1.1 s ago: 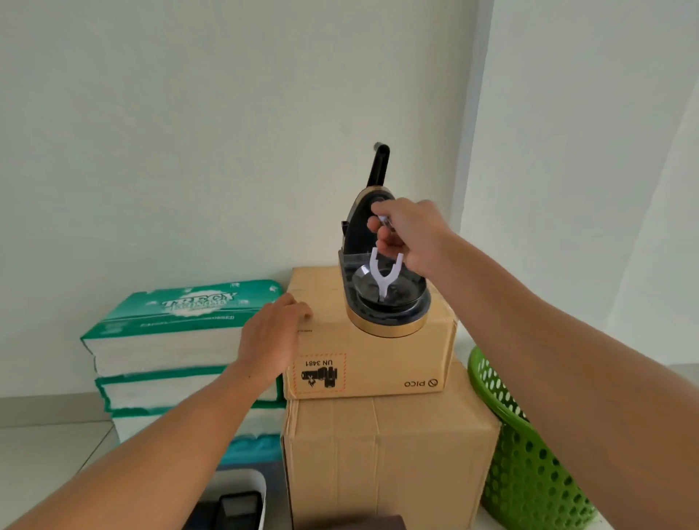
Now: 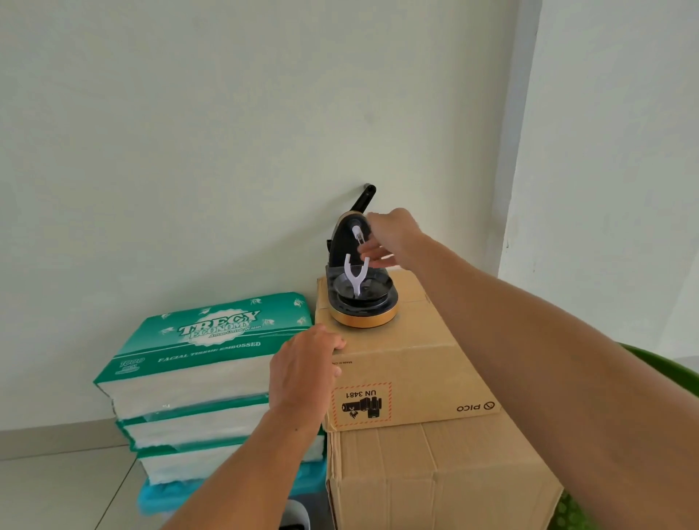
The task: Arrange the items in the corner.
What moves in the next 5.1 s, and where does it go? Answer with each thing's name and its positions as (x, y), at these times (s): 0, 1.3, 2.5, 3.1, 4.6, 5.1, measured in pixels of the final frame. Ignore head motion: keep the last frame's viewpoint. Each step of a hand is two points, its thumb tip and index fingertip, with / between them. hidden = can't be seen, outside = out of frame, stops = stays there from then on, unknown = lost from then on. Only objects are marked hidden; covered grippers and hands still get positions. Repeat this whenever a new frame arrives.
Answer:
black and gold hand-crank peeler: (359, 268) (360, 284) stops
left hand: (348, 355)/(344, 326) outside/(391, 484) outside outside outside outside
right hand: (373, 223)/(368, 238) (639, 463)/(625, 456) outside outside outside outside

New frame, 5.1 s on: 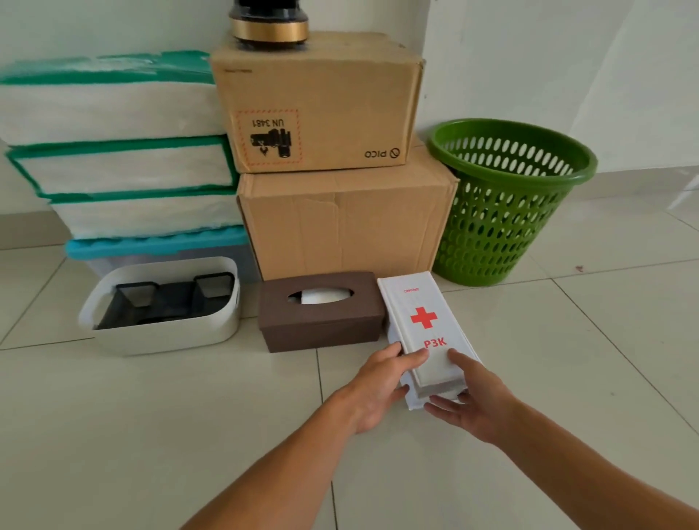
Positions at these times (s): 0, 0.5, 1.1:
white first aid box with red cross: (426, 337) (418, 322) (419, 320)
left hand: (428, 353)/(430, 344) (415, 359)/(393, 349) (427, 362)/(420, 361)
right hand: (440, 359)/(452, 369) (469, 327)/(468, 352) (443, 314)/(436, 329)

